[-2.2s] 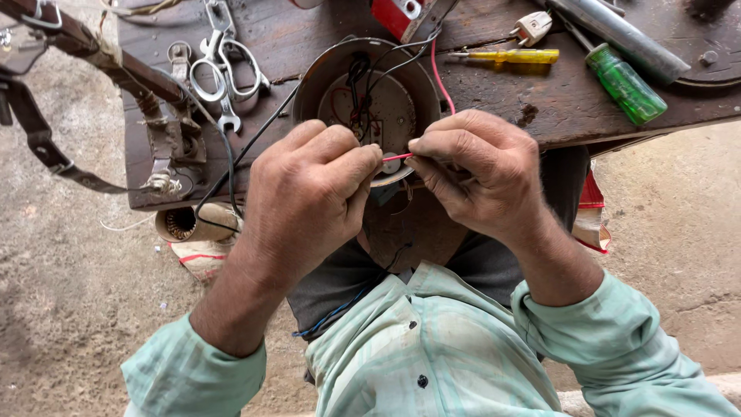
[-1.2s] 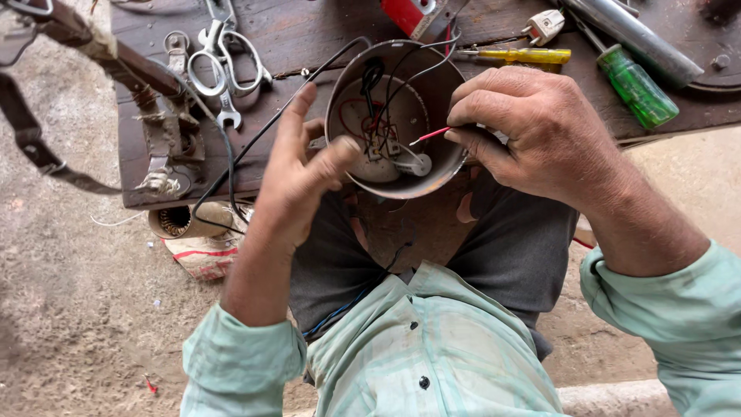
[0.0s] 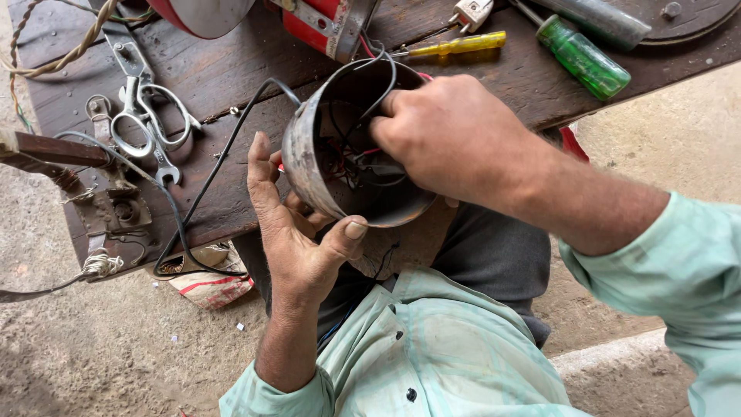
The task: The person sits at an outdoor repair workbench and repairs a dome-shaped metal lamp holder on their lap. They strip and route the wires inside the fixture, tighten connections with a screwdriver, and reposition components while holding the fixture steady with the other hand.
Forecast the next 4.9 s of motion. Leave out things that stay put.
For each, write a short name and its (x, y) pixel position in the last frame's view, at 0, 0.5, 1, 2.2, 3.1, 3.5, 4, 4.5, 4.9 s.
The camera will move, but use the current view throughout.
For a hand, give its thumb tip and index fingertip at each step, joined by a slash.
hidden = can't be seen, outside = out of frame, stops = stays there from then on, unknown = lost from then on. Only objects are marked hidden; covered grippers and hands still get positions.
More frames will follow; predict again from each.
dome-shaped metal lamp holder: (359, 145) (364, 143) (362, 139) (384, 140) (376, 132) stops
red wire: (424, 78) (417, 72) (423, 71) (433, 48) (419, 42) stops
left hand: (364, 227)/(253, 140) (361, 218)/(261, 139) (368, 216)/(264, 139) (397, 229)/(283, 148) (378, 211)/(283, 144) (376, 208)/(286, 143) (379, 210)/(285, 145) stops
right hand: (405, 144)/(401, 136) (399, 156)/(389, 147) (381, 170)/(384, 147) (414, 129)/(418, 129) (382, 120)/(388, 120) (377, 120)/(385, 121) (378, 129)/(381, 125) (386, 133)/(385, 127) (375, 135)/(377, 130)

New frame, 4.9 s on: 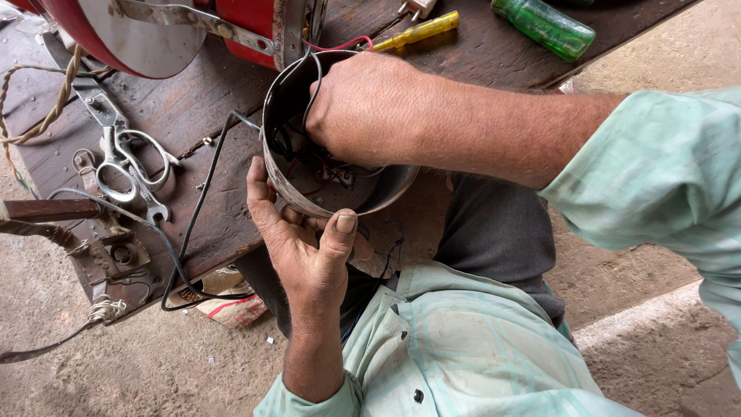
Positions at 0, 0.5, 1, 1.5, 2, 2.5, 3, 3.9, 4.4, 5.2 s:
red wire: (367, 41) (366, 40) (368, 42) (347, 75) stops
yellow screwdriver: (411, 35) (411, 35) (411, 35) (411, 35) (411, 35) (422, 25) (380, 133) (378, 127) (373, 133) (368, 136)
left hand: (349, 219)/(259, 167) (350, 219)/(258, 164) (349, 219)/(258, 164) (348, 217)/(259, 163) (353, 218)/(263, 151) stops
right hand: (345, 138)/(347, 132) (343, 138)/(345, 142) (347, 140)/(347, 142) (421, 90)/(400, 69) (478, 48)/(475, 7) (459, 25)/(459, 10) (418, 116)/(411, 103) (409, 126)/(381, 105) (423, 136)/(388, 124) (418, 134)/(377, 122)

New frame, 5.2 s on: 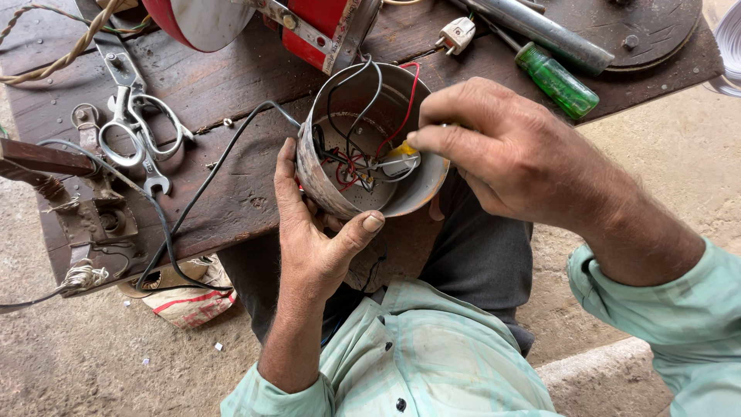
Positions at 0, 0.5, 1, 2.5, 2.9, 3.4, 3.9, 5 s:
red wire: (411, 100) (411, 100) (411, 100) (411, 100) (411, 100) (411, 100) (411, 100) (419, 74)
yellow screwdriver: (401, 151) (402, 145) (405, 140) (394, 146) (400, 142) (403, 144) (401, 146) (501, 44)
right hand: (449, 157)/(420, 138) (411, 148)/(391, 119) (413, 144)/(403, 106) (405, 154)/(415, 121) (420, 141)/(416, 121) (412, 155)/(415, 127) (410, 154)/(421, 129) (405, 130)/(404, 129)

